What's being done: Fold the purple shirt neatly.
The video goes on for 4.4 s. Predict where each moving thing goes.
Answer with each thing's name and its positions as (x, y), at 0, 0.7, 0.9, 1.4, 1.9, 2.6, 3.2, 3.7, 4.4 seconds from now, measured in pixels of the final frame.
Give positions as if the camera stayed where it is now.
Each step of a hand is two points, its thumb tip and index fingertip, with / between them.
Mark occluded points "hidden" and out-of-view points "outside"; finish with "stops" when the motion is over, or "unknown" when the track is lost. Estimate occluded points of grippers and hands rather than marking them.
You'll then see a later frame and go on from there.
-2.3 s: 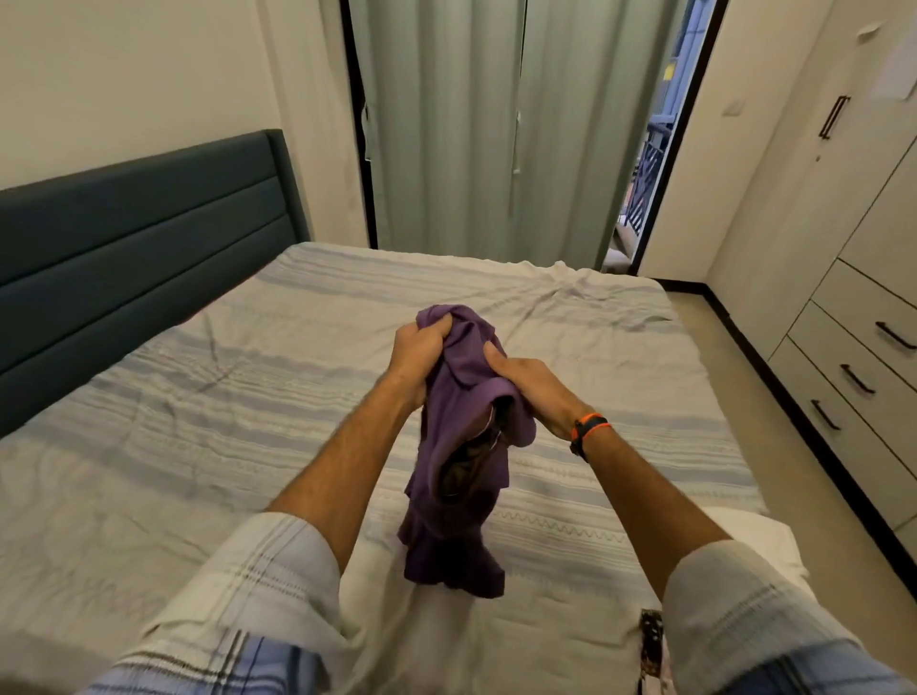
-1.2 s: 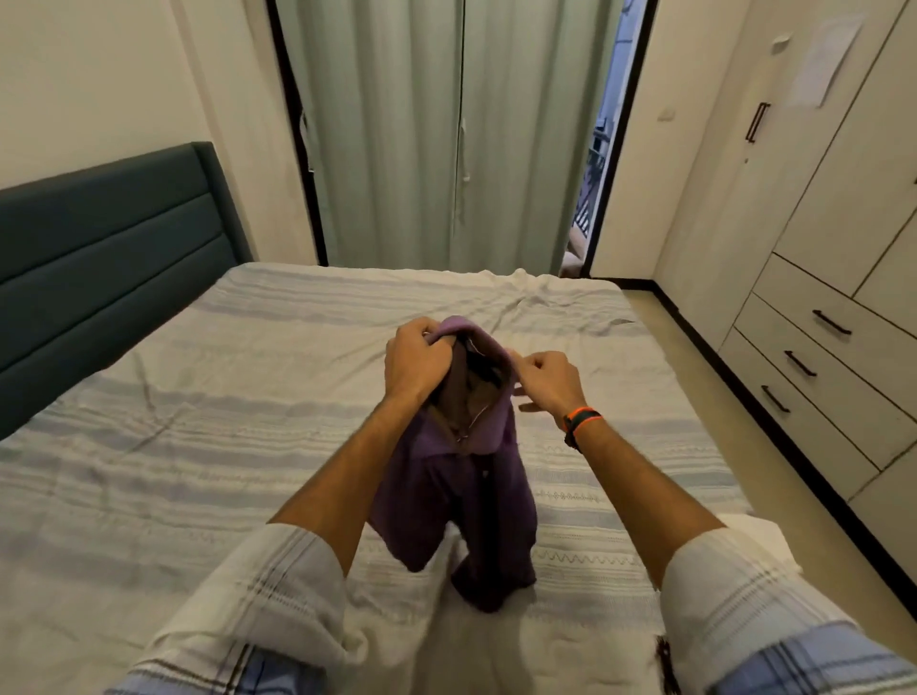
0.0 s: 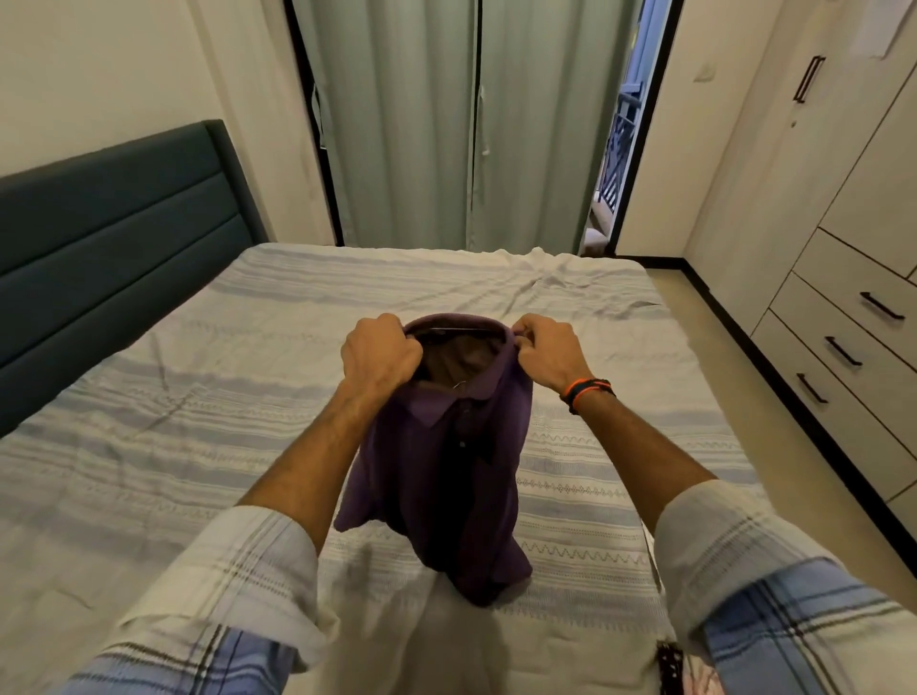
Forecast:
purple shirt: (447, 459) (479, 481) (496, 465) (475, 455) (439, 453) (429, 465) (440, 456) (448, 435) (461, 412)
left hand: (404, 338)/(398, 340) (445, 446)/(441, 428) (462, 472)/(464, 445) (407, 356)/(409, 359) (376, 300)/(382, 300) (370, 300)/(376, 307) (369, 324)/(355, 311) (355, 280)/(344, 280) (345, 235)/(325, 249)
right hand: (525, 341)/(513, 340) (525, 313)/(524, 321) (519, 304)/(515, 315) (557, 317)/(555, 324) (537, 354)/(548, 373) (510, 412)/(536, 397) (555, 348)/(585, 350) (559, 283)/(580, 281) (590, 243)/(594, 246)

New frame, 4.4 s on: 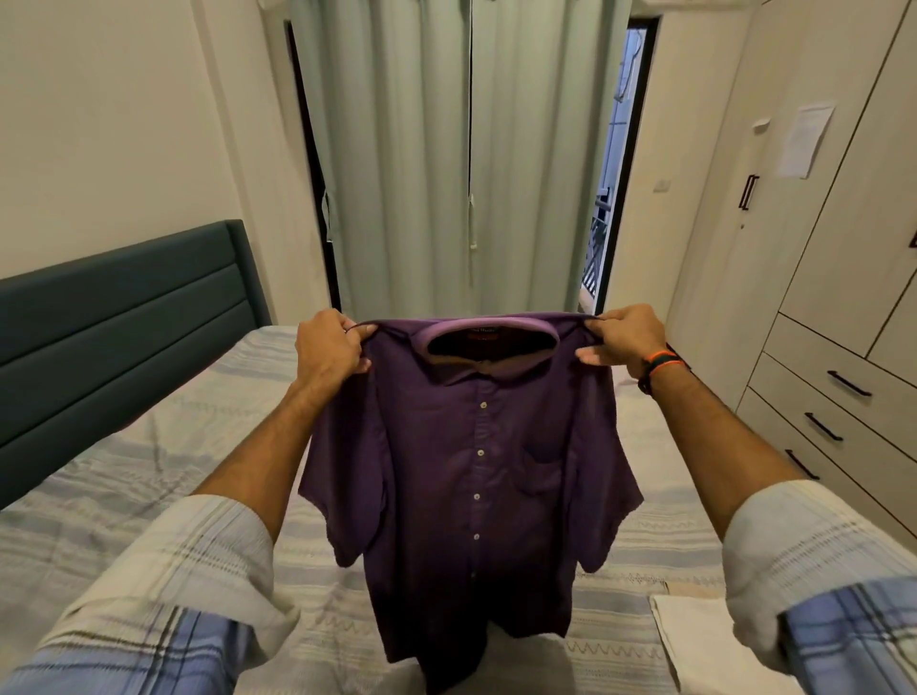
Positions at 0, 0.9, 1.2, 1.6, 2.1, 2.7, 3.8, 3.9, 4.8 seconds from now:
purple shirt: (473, 487) (463, 465) (461, 472) (458, 541) (448, 578) (470, 392) (425, 575) (422, 583) (394, 663)
left hand: (373, 328)/(357, 341) (351, 303)/(341, 317) (345, 327)/(337, 342) (353, 444)/(344, 455) (362, 471)/(358, 488) (376, 258)/(370, 265) (280, 644)/(271, 648) (270, 672)/(261, 673) outside
right hand: (580, 334)/(583, 336) (577, 312)/(579, 327) (571, 338)/(575, 354) (558, 456)/(562, 473) (533, 485)/(535, 496) (558, 271)/(553, 273) (481, 675)/(485, 685) outside outside

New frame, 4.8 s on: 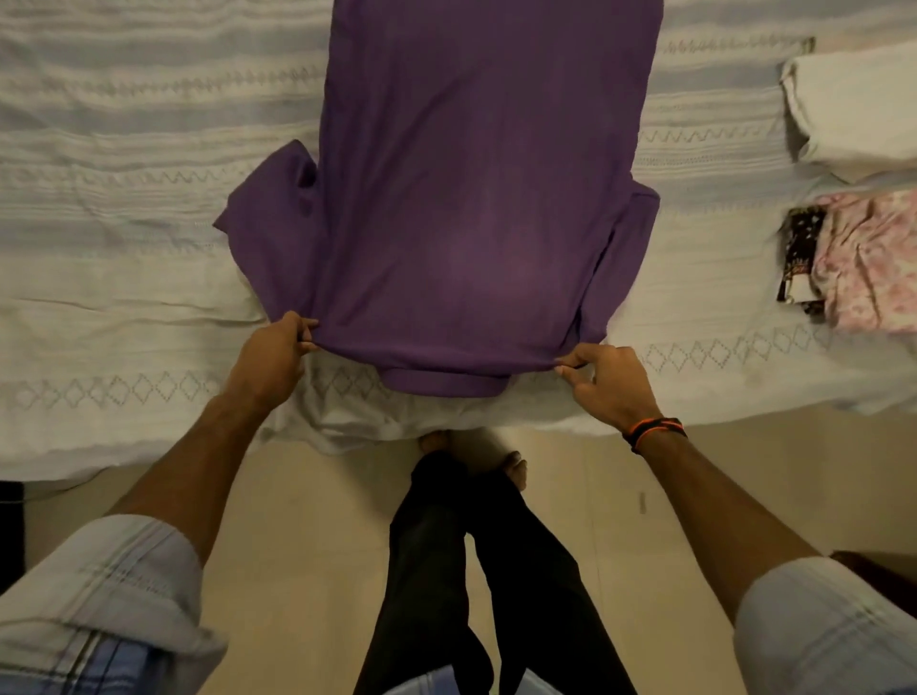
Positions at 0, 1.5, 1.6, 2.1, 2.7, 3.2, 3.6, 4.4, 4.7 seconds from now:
purple shirt: (466, 186) (468, 190) (468, 190) (468, 190) (468, 190) (468, 190) (457, 230) (519, 258) (528, 261)
left hand: (296, 353)/(302, 343) (457, 367)/(427, 335) (471, 370)/(442, 342) (576, 380)/(523, 354) (630, 318)/(589, 311) (630, 272)/(601, 274) (628, 283)/(595, 285) (665, 325)/(651, 338) (674, 324)/(653, 336)
right hand: (562, 370)/(558, 371) (493, 389)/(523, 346) (506, 388)/(533, 346) (649, 373)/(659, 323) (697, 279)/(699, 246) (665, 225)/(671, 204) (649, 235)/(646, 223) (745, 311)/(752, 320) (746, 335)/(765, 336)

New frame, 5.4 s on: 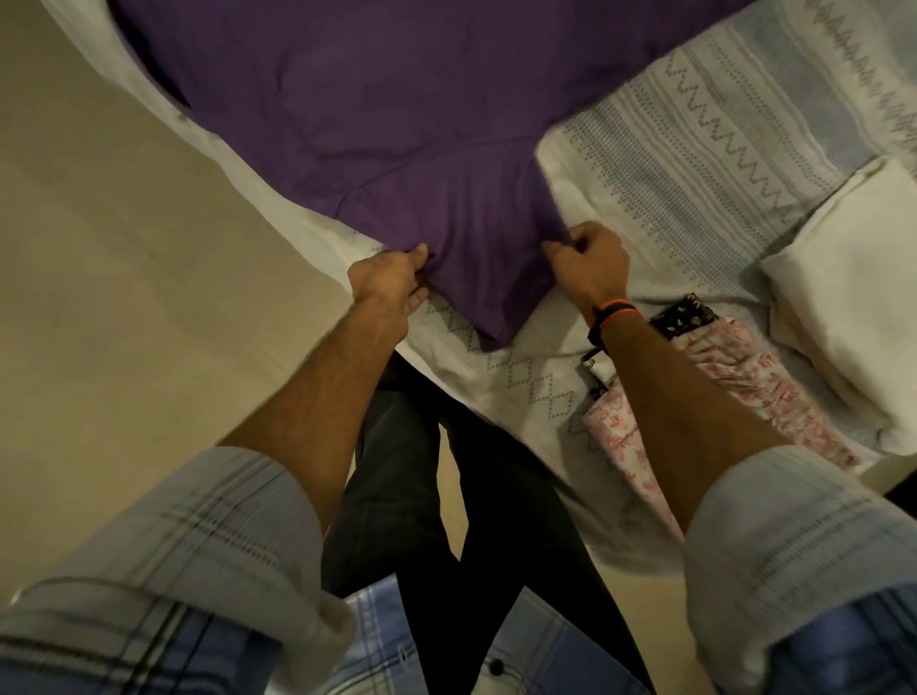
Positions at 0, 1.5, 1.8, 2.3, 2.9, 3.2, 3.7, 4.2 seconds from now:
purple shirt: (415, 86) (423, 97) (423, 105) (412, 91) (415, 72) (416, 63) outside outside
left hand: (430, 246)/(417, 247) (355, 195)/(358, 215) (343, 206)/(348, 216) (342, 227)/(329, 227) (485, 309)/(471, 185) (480, 308)/(478, 187) (512, 255)/(490, 169) (597, 80)/(586, 8)
right hand: (550, 244)/(558, 249) (496, 336)/(510, 317) (485, 346)/(498, 336) (487, 322)/(547, 325) (562, 233)/(574, 249) (573, 253)/(599, 248) (573, 227)/(598, 186) (651, 78)/(696, 36)

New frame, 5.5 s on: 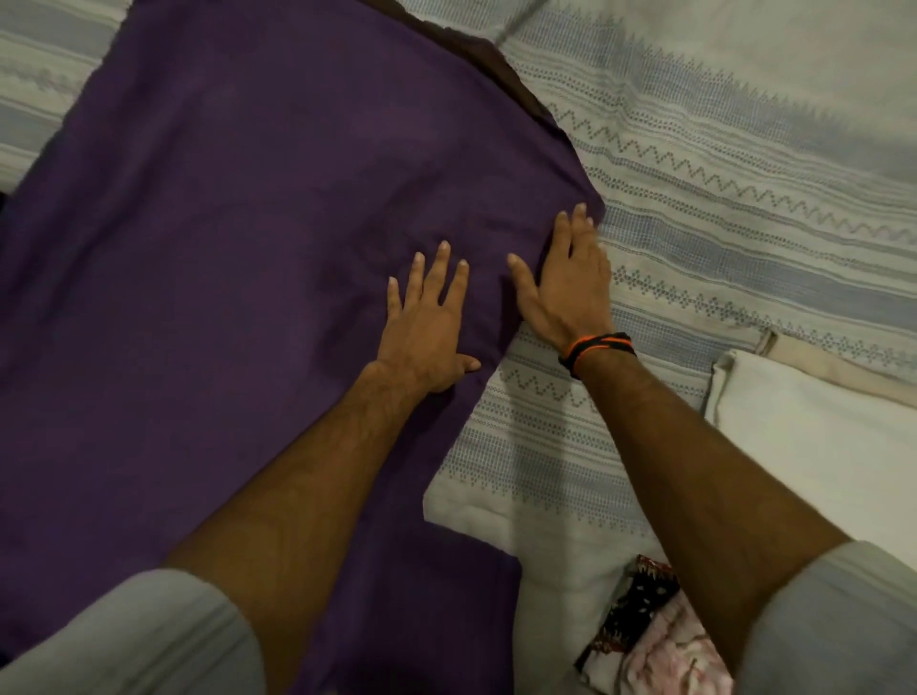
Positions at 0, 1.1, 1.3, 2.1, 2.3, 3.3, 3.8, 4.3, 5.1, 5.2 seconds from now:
purple shirt: (265, 315) (265, 315) (265, 315) (265, 315) (265, 315) (265, 315) (253, 332) (212, 340) (183, 336) (175, 337)
left hand: (481, 361)/(458, 255) (208, 433)/(131, 334) (149, 349)/(95, 261) (175, 227)/(112, 80) (175, 227)/(105, 65) outside outside outside outside outside
right hand: (514, 252)/(569, 212) (257, 384)/(315, 281) (188, 289)/(247, 207) (156, 81)/(181, 13) (154, 59)/outside outside outside outside outside outside

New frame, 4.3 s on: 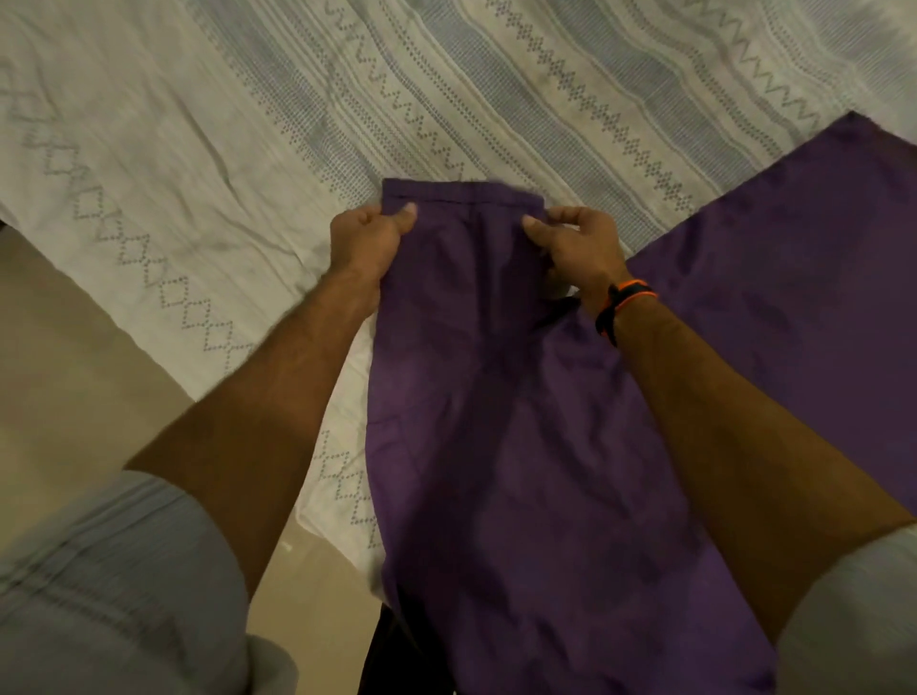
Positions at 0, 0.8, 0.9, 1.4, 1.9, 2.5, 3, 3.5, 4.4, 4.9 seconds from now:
purple shirt: (623, 437) (621, 432) (625, 436) (645, 453) (723, 464) (704, 484) (708, 491) (702, 489) (729, 541) (729, 541)
left hand: (419, 214)/(415, 207) (393, 213)/(388, 226) (392, 213)/(392, 223) (399, 283)/(400, 281) (528, 626)/(525, 632) (452, 537)/(434, 529) (398, 508)/(397, 491) (387, 519)/(383, 513) (619, 666)/(565, 602) (736, 545)/(705, 487)
right hand: (523, 217)/(542, 215) (512, 219)/(519, 212) (518, 219)/(522, 213) (548, 283)/(551, 272) (629, 550)/(640, 550) (586, 625)/(623, 565) (562, 673)/(569, 661) (557, 686)/(573, 665) outside (829, 599)/(850, 584)

